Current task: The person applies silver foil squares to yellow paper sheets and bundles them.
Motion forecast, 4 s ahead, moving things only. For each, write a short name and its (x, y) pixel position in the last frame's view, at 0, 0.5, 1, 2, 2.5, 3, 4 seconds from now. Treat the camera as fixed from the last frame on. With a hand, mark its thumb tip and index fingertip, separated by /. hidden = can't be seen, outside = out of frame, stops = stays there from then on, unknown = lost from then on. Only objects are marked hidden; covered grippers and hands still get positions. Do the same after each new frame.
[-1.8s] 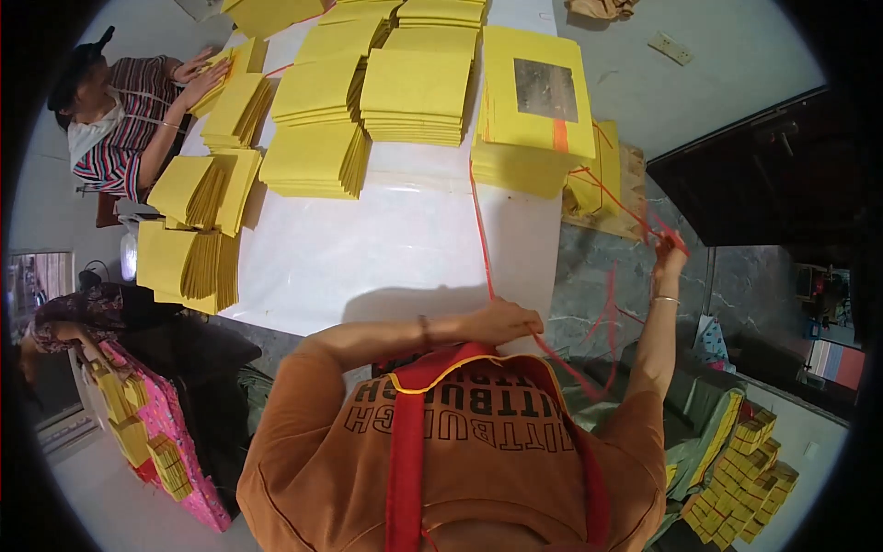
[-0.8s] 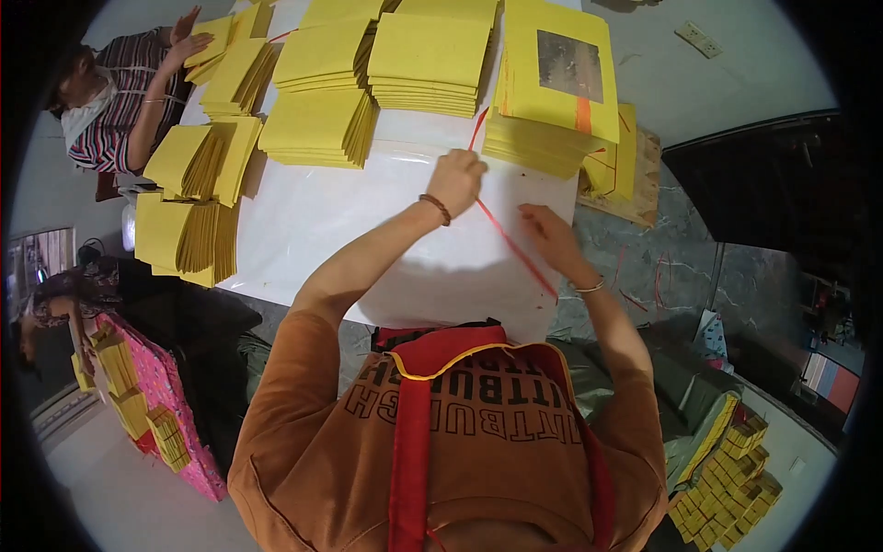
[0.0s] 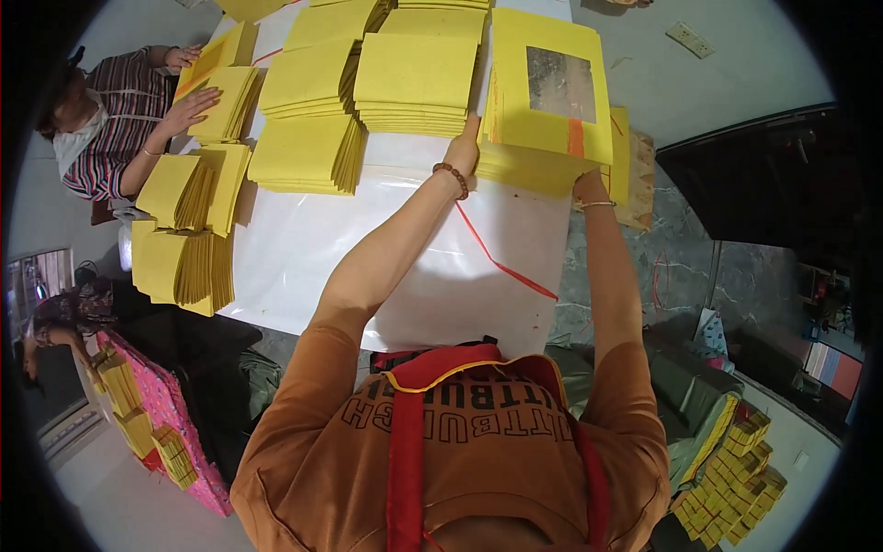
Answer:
tall stack of yellow foil paper: (546, 99) (539, 115) (488, 244) (432, 288) (448, 271) (459, 261) (463, 260)
left hand: (470, 112)/(489, 131) (468, 138)/(486, 151) (420, 266)/(438, 267) (356, 193)/(382, 153) (356, 151)/(415, 140) (387, 248)/(425, 251) (402, 263)/(412, 246)
right hand: (596, 125)/(572, 119) (583, 145)/(563, 139) (531, 282)/(517, 266) (526, 274)/(527, 226) (539, 164)/(522, 143) unknown

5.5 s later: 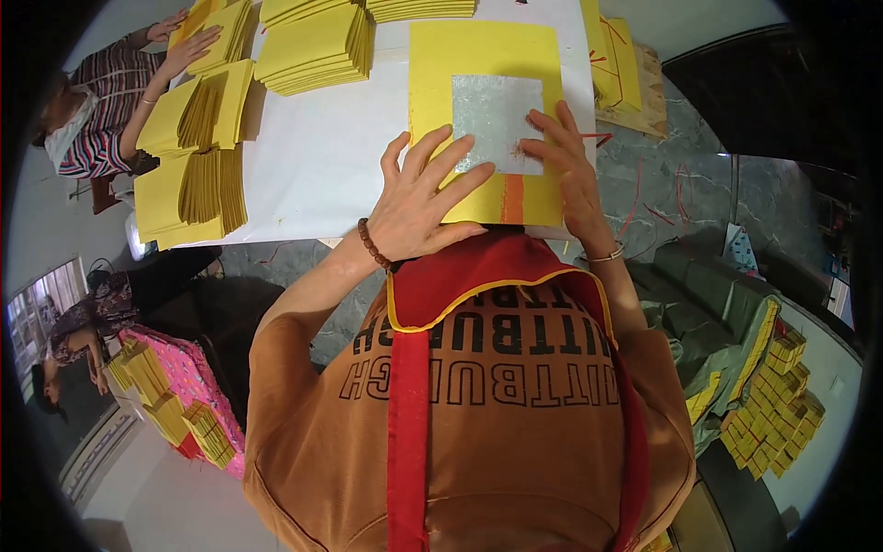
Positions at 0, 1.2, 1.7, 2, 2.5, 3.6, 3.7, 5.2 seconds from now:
thin bunch of yellow sheets: (486, 121) (486, 140) (483, 140) (489, 140) (488, 152) (486, 96) (490, 97) (328, 146)
left hand: (481, 230)/(487, 168) (473, 180)/(474, 179) (468, 180)/(468, 183) (459, 203)/(469, 172) (428, 184)/(461, 172) (436, 106)/(404, 56) (478, 135)/(471, 67) (328, 163)/(334, 133)
right hand: (554, 173)/(522, 145) (573, 182)/(533, 163) (573, 168)/(535, 162) (543, 171)/(539, 156) (547, 180)/(545, 167) (543, 129)/(550, 105) (542, 130)/(549, 105) (566, 148)/(566, 105)

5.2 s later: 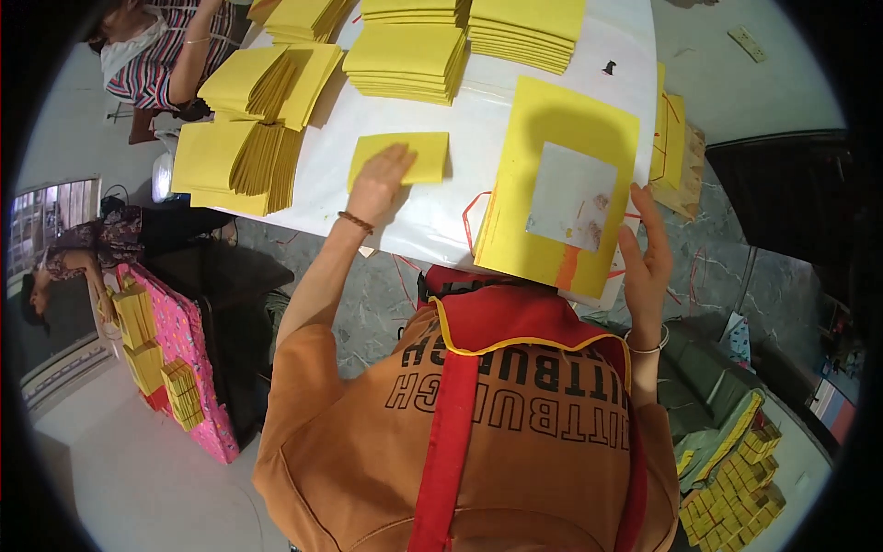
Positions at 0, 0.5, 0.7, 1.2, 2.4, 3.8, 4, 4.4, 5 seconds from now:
thin bunch of yellow sheets: (563, 186) (563, 186) (563, 186) (570, 194) (566, 205) (568, 207) (567, 206) (567, 206) (569, 191)
left hand: (392, 175)/(408, 149) (417, 201)/(413, 164) (420, 188)/(417, 160) (519, 267)/(542, 246) (522, 284)/(552, 258) (519, 247)/(522, 245) (520, 253)/(521, 250) (521, 249)/(526, 246) (519, 253)/(554, 231)
right hand: (623, 232)/(634, 194) (615, 233)/(613, 218) (587, 244)/(586, 235) (596, 236)/(590, 238) (600, 245)/(591, 225) (612, 263)/(606, 212) (601, 258)/(599, 215) (607, 263)/(601, 220) (589, 239)/(599, 214)

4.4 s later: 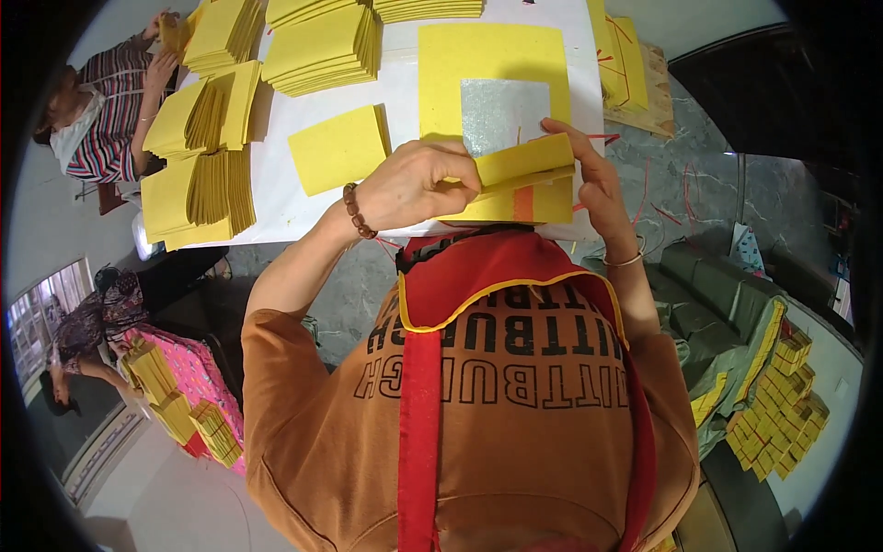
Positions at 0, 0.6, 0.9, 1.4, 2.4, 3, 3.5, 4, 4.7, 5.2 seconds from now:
thin bunch of yellow sheets: (497, 135) (497, 121) (501, 120) (502, 165) (500, 114) (502, 114) (499, 117) (498, 117) (337, 148) (345, 150)
left hand: (465, 195)/(471, 191) (468, 201)/(496, 167) (445, 169)/(446, 117) (437, 198)/(460, 172) (442, 143)/(426, 92) (499, 158)/(514, 107) (516, 205)/(529, 135) (508, 159)/(533, 115) (346, 172)/(350, 143) (357, 189)/(357, 148)
right hand: (565, 186)/(547, 143) (542, 167)/(543, 137) (544, 172)/(540, 154) (558, 209)/(555, 194) (560, 142)/(569, 111) (556, 141)/(555, 125) (538, 205)/(536, 168) (586, 179)/(604, 133) (554, 173)/(549, 149) (556, 173)/(549, 149)

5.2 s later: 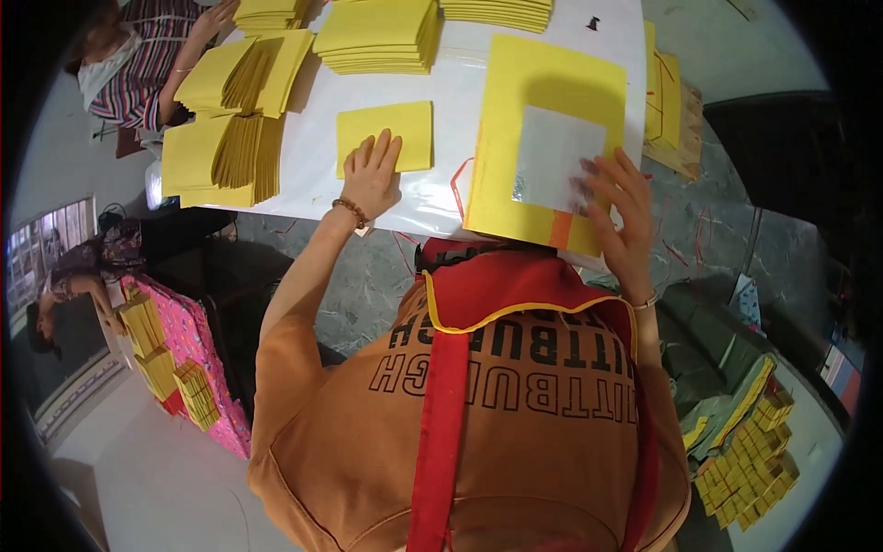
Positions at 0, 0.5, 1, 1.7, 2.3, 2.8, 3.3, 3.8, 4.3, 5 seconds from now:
thin bunch of yellow sheets: (549, 144) (549, 147) (548, 156) (550, 165) (545, 188) (544, 138) (550, 138) (547, 138) (544, 137) (384, 138)
left hand: (388, 178)/(396, 138) (502, 235)/(523, 211) (507, 202)/(508, 200) (508, 219)/(512, 197) (482, 203)/(495, 188) (489, 142)/(488, 131) (488, 133)/(479, 77) (535, 233)/(556, 167) (534, 186)/(564, 143) (378, 159)/(395, 129)
right hand: (593, 205)/(592, 181) (624, 207)/(587, 181) (625, 198)/(585, 178) (583, 201)/(584, 179) (583, 225)/(587, 211) (594, 175)/(604, 145) (595, 173)/(603, 149) (592, 183)/(608, 154) (571, 217)/(576, 167) (626, 186)/(621, 169)

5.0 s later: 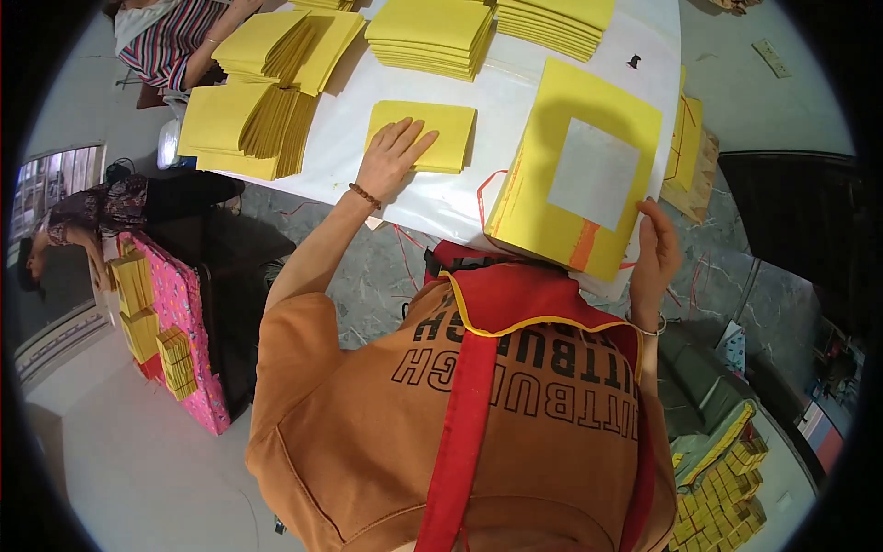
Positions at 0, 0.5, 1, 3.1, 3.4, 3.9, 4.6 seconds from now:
thin bunch of yellow sheets: (582, 168) (582, 168) (582, 168) (579, 200) (583, 171) (578, 169) (575, 172)
left hand: (409, 155)/(432, 129) (432, 175)/(436, 140) (526, 237)/(547, 216) (517, 217)/(525, 202) (537, 162)/(522, 164) (532, 150)/(525, 139) (564, 205)/(586, 173)
right hand: (646, 222)/(643, 205) (628, 233)/(633, 213) (603, 231)/(605, 216) (602, 256)/(612, 234) (624, 210)/(635, 186) (618, 205)/(630, 183) (579, 244)/(602, 206)

